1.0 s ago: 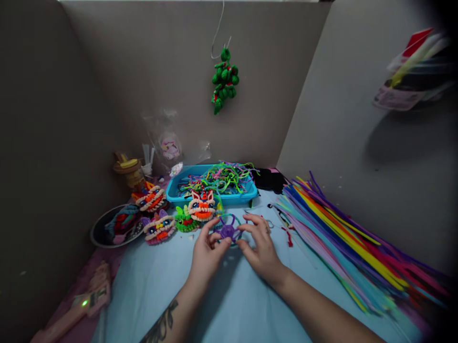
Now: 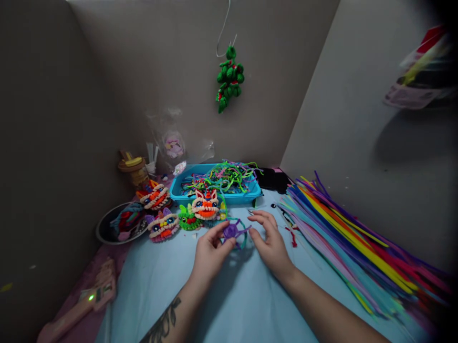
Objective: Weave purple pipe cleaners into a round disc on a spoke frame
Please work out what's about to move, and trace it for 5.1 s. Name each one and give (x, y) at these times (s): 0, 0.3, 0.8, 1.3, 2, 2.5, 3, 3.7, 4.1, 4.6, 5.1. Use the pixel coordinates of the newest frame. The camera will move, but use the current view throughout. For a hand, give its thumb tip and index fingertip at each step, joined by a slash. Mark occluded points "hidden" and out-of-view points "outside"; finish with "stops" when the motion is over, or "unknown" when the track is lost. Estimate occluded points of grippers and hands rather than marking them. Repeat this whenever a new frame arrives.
right hand: (252, 228)/(249, 221) (253, 226)/(249, 226) (252, 230)/(246, 228) (256, 228)/(251, 230) (248, 234)/(246, 235) (242, 243)/(241, 241) (250, 232)/(245, 227) (249, 237)/(246, 233) (252, 248)/(243, 232) (245, 238)/(248, 231) (248, 240)/(244, 239)

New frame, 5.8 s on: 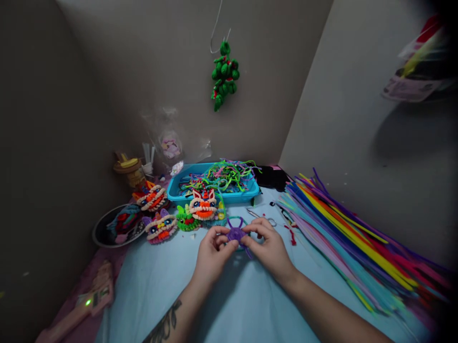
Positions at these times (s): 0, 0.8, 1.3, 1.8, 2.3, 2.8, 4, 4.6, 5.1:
left hand: (239, 241)/(229, 234) (238, 245)/(231, 237) (238, 241)/(229, 232) (236, 239)/(224, 234) (235, 237)/(225, 234) (239, 242)/(230, 237) (241, 244)/(225, 224) stops
right hand: (242, 235)/(242, 233) (242, 240)/(244, 242) (243, 240)/(242, 235) (243, 243)/(241, 248) (248, 232)/(247, 227) (241, 238)/(245, 238) (243, 230)/(248, 239) (239, 234)/(243, 241) (239, 236)/(243, 242)

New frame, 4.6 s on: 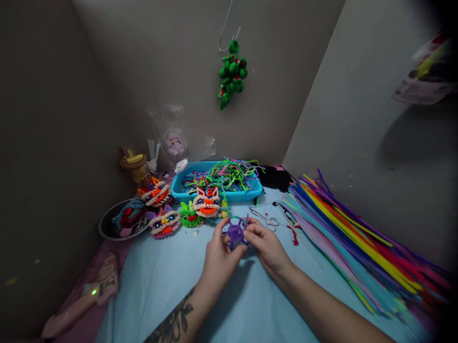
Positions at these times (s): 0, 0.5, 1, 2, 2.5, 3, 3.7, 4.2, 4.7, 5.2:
left hand: (244, 245)/(230, 220) (244, 245)/(229, 218) (235, 233)/(219, 216) (240, 240)/(225, 220) (241, 237)/(224, 221) (241, 236)/(224, 223) (240, 237)/(225, 221) (238, 236)/(224, 221) (236, 236)/(223, 222) (240, 241)/(227, 225)
right hand: (243, 231)/(246, 239) (243, 233)/(246, 239) (248, 228)/(249, 229) (247, 233)/(245, 236) (241, 242)/(246, 240) (247, 239)/(241, 234) (242, 239)/(242, 234) (243, 241)/(243, 235) (248, 242)/(247, 245) (247, 235)/(247, 237)

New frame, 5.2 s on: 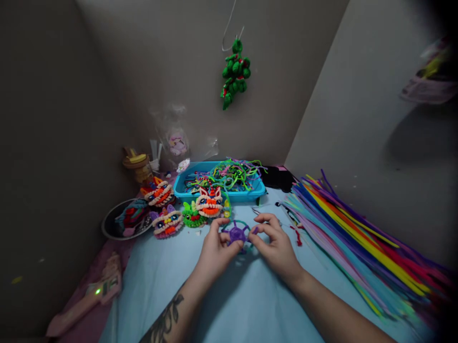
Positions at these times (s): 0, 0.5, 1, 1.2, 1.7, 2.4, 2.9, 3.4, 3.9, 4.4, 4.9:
purple woven disc on teal-rimmed spoke frame: (237, 233) (241, 239) (241, 231) (235, 231) (233, 230) (219, 190) (223, 182) (224, 181) (226, 182) stops
left hand: (243, 241)/(230, 225) (246, 249)/(236, 226) (246, 239)/(229, 218) (246, 239)/(228, 218) (243, 238)/(226, 216) (225, 200)/(204, 171) (232, 187)/(212, 171) (232, 186)/(213, 173) (234, 187)/(216, 172) (231, 191)/(218, 172) (232, 189)/(220, 173)
right hand: (250, 235)/(251, 238) (247, 235)/(250, 241) (249, 229)/(251, 236) (244, 233)/(244, 236) (239, 228)/(244, 236) (227, 188)/(233, 196) (238, 180)/(237, 183) (238, 181)/(237, 178) (238, 184)/(233, 184) (235, 188)/(237, 194) (232, 185)/(235, 196)

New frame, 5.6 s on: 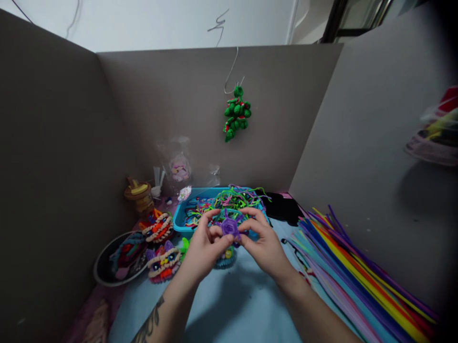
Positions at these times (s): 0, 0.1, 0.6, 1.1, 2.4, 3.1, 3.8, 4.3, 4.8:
purple woven disc on teal-rimmed spoke frame: (230, 227) (230, 227) (230, 226) (230, 227) (235, 223) (234, 224) (232, 225) (176, 199) (124, 203)
left hand: (235, 234)/(221, 213) (235, 235)/(220, 212) (233, 236)/(220, 211) (233, 236)/(222, 212) (234, 232)/(221, 213) (237, 232)/(223, 212) (232, 229)/(222, 209) (174, 209)/(170, 200) (121, 218)/(115, 204)
right hand: (237, 234)/(239, 236) (235, 235)/(241, 237) (235, 231)/(241, 236) (238, 228)/(241, 236) (242, 223)/(242, 232) (240, 224)/(240, 232) (239, 225)/(240, 232) (270, 205)/(269, 200) (244, 185)/(246, 182)

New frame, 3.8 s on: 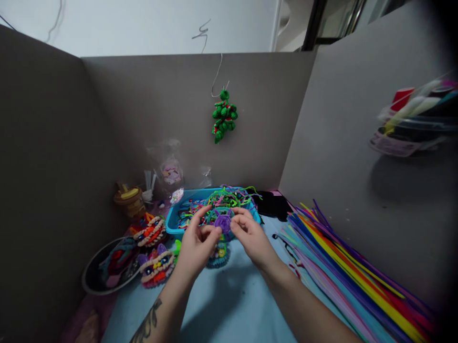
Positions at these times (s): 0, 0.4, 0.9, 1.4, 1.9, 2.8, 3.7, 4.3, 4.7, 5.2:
purple woven disc on teal-rimmed spoke frame: (223, 223) (166, 200) (112, 206) (143, 202) (168, 199) (101, 205) (109, 207) (189, 199) (196, 203) (212, 211)
loose purple pipe cleaner: hidden hidden hidden (229, 147) (212, 192) (174, 223) (183, 220) (250, 211) (287, 212) (260, 210)
left hand: (222, 227)/(212, 208) (164, 210)/(160, 202) (108, 220)/(102, 208) unknown
right hand: (229, 222)/(230, 230) (258, 202)/(257, 198) (235, 185)/(237, 182) (234, 151)/(232, 154) (232, 210)/(231, 214) (234, 212)/(233, 217) (246, 207)/(242, 208) (297, 182)/(291, 189) (305, 190)/(310, 194) (226, 227)/(229, 226)

